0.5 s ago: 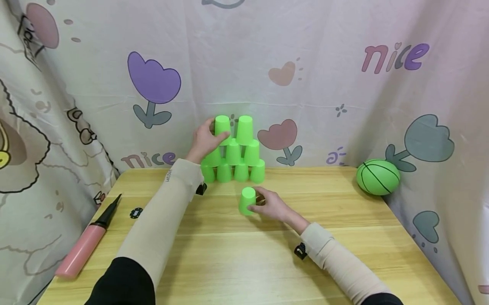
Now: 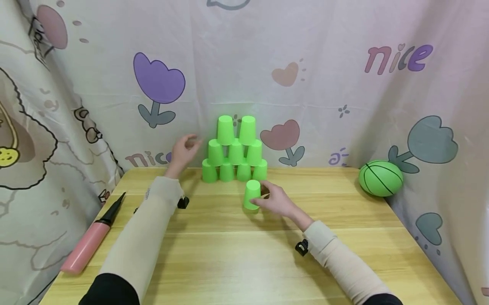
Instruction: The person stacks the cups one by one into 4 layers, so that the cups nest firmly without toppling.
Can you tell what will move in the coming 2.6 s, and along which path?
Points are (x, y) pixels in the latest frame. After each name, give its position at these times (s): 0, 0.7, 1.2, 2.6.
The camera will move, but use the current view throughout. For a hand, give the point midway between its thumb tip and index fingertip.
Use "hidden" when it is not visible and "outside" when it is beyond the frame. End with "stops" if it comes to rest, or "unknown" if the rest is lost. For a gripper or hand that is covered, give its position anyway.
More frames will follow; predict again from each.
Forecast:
green plastic cup: (252, 195) (253, 164) (246, 131) (239, 105)
left hand: (193, 138) (199, 161) stops
right hand: (247, 195) (249, 163) (241, 129) (233, 104)

